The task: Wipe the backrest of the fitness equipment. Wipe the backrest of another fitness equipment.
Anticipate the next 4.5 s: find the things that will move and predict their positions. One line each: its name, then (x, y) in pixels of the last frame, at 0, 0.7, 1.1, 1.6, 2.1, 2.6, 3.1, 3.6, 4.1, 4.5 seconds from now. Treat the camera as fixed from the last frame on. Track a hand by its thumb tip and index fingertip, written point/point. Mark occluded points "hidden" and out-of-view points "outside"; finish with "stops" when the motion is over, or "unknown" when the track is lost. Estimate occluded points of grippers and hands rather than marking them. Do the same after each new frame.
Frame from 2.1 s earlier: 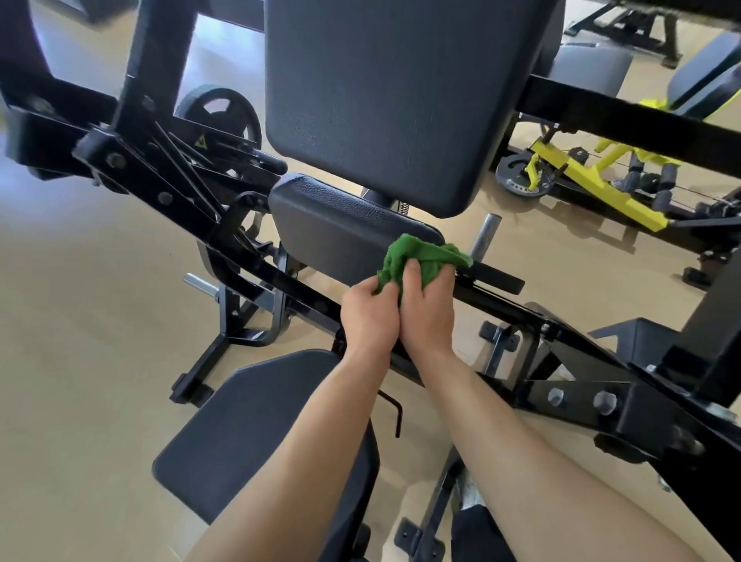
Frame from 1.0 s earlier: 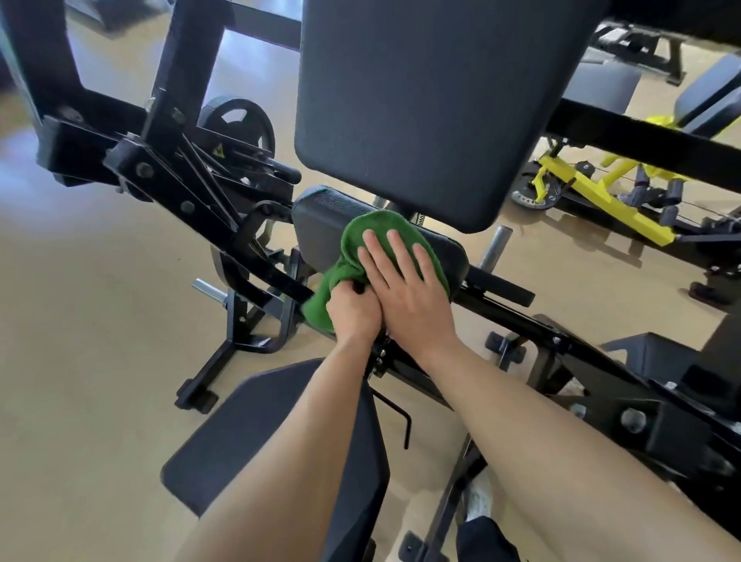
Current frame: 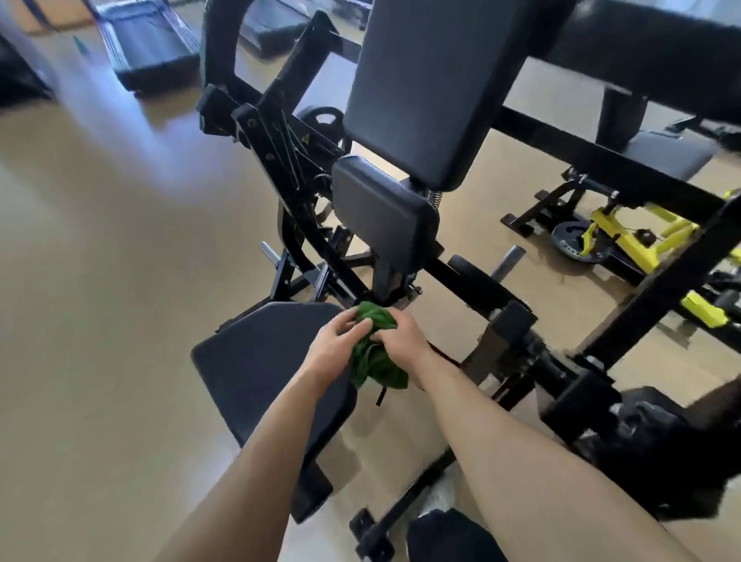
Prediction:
green towel: (374, 348) (432, 517) outside outside outside outside outside outside (686, 44) (621, 38)
left hand: (372, 323)/(361, 308) (421, 519)/(415, 477) outside outside outside outside outside outside (685, 41)/(687, 41) (609, 37)/(614, 33)
right hand: (376, 337)/(367, 323) (460, 517)/(441, 469) outside outside outside outside outside outside (685, 33)/(683, 41) (618, 43)/(616, 46)

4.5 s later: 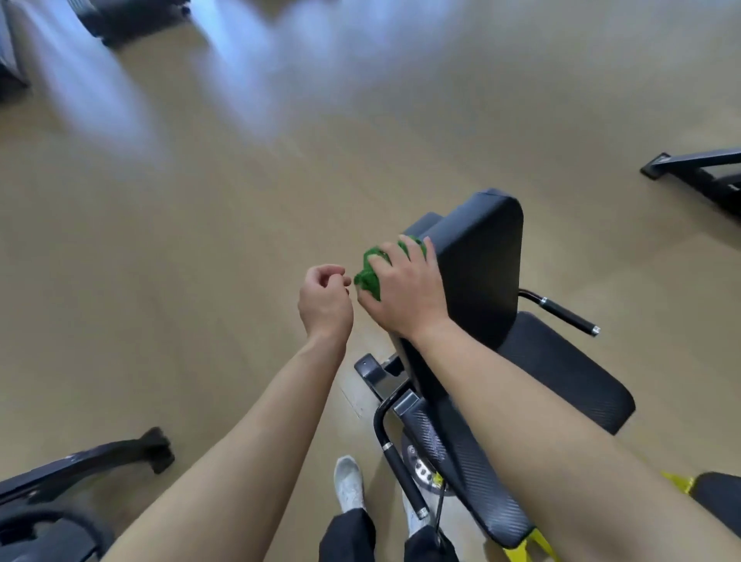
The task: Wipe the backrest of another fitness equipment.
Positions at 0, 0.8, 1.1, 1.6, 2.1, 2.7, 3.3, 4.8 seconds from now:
green towel: (382, 263) (454, 206) (509, 186) (488, 171) (527, 219) (506, 216) (468, 240) (447, 322)
left hand: (335, 280)/(345, 271) (423, 224)/(442, 214) (474, 209)/(490, 199) (469, 207)/(490, 210) (476, 204)/(492, 198) (426, 237)/(448, 226) (403, 294)/(414, 273) (450, 353)/(455, 360)
right hand: (364, 289)/(379, 273) (446, 209)/(451, 211) (513, 175)/(509, 189) (482, 167)/(495, 183) (525, 202)/(526, 216) (494, 222)/(508, 206) (456, 255)/(473, 228) (441, 339)/(440, 322)

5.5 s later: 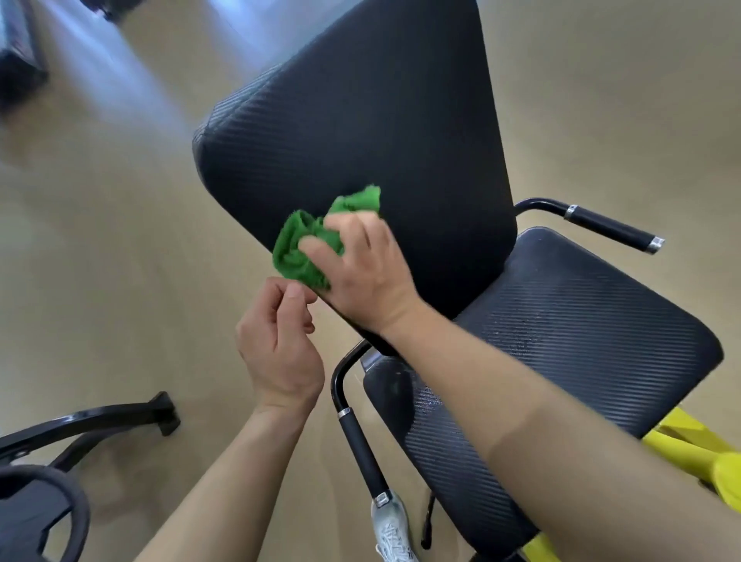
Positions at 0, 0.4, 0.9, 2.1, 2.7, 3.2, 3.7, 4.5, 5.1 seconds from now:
green towel: (318, 240) (373, 152) (390, 206) (344, 89) (491, 259) (400, 20) (492, 264) (500, 145) outside
left hand: (291, 291)/(314, 305) (288, 298)/(310, 309) (287, 284)/(303, 301) (288, 254)/(322, 279) (381, 271)/(408, 291) (347, 232)/(376, 249) (407, 264)/(432, 282) (455, 158)/(479, 161) (419, 97)/(456, 104)
right hand: (311, 254)/(309, 232) (356, 176)/(378, 146) (352, 211)/(379, 201) (311, 117)/(340, 70) (495, 258)/(504, 254) (377, 62)/(396, 16) (508, 244)/(507, 244) (499, 76)/(493, 108) outside

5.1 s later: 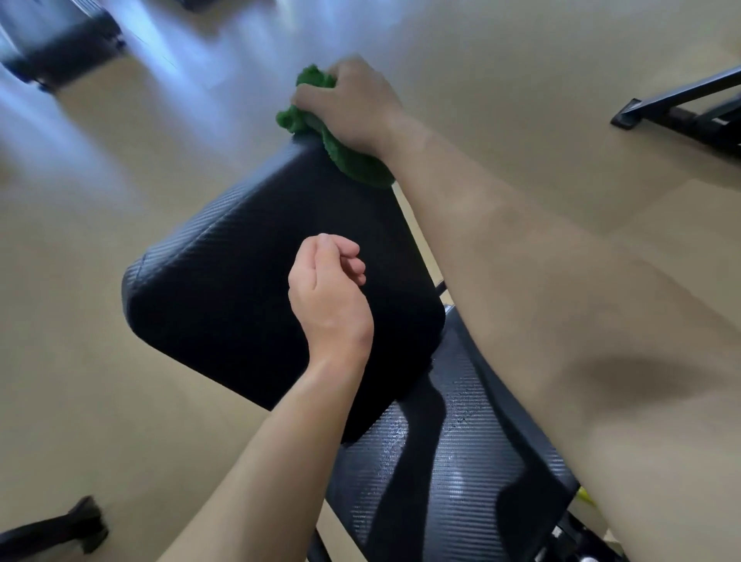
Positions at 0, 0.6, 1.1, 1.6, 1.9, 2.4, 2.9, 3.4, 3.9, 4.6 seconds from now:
green towel: (326, 127) (437, 299) (439, 333) (453, 324) (457, 326) (454, 334) (447, 322) (448, 323) (446, 332) (437, 349)
left hand: (330, 249)/(360, 255) (368, 359)/(390, 365) (325, 424)/(348, 434) (427, 427)/(432, 417) (456, 370)/(442, 359) (459, 366)/(440, 349) (450, 344)/(451, 333) (443, 350)/(437, 341) (438, 363)/(427, 355) (431, 379)/(416, 367)
right hand: (299, 99)/(336, 112) (443, 270)/(440, 286) (459, 305)/(465, 319) (453, 296)/(439, 295) (451, 300)/(437, 302) (452, 318)/(438, 317) (437, 338)/(436, 328) (438, 338)/(439, 331) (439, 343)/(435, 335) (431, 358)/(437, 355)

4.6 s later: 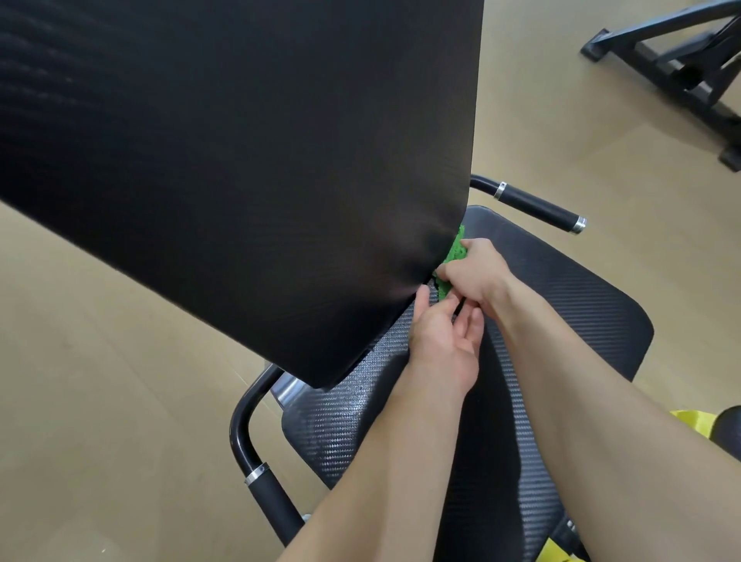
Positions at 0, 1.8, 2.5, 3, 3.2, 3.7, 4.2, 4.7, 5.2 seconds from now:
green towel: (454, 260) (210, 452) (304, 391) (241, 352) (277, 377) (216, 340) outside hidden outside
left hand: (454, 296)/(425, 284) (181, 460)/(229, 454) (288, 384)/(298, 359) (233, 361)/(223, 345) (265, 375)/(257, 355) (211, 348)/(189, 322) outside unknown
right hand: (444, 272)/(454, 267) (214, 508)/(223, 439) (347, 393)/(342, 406) (322, 378)/(308, 389) (331, 380)/(319, 395) (305, 333)/(276, 337) (263, 225)/(173, 223) unknown

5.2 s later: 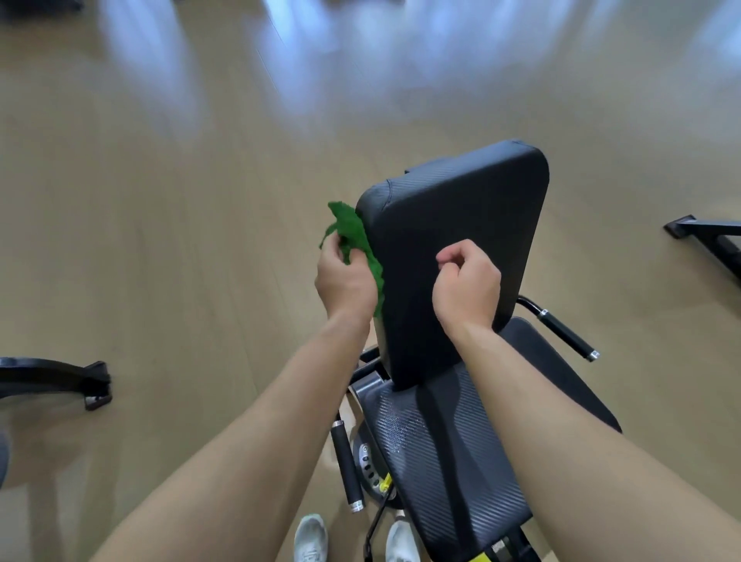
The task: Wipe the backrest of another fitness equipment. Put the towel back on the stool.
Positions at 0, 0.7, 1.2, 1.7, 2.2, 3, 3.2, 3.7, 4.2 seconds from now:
green towel: (355, 243) (365, 335) (381, 458) outside outside hidden hidden hidden hidden
left hand: (352, 252)/(353, 231) (369, 351)/(379, 356) (378, 446)/(395, 440) outside outside unknown
right hand: (457, 268)/(437, 256) (454, 374)/(439, 364) (412, 404)/(410, 409) outside/(254, 544) outside unknown

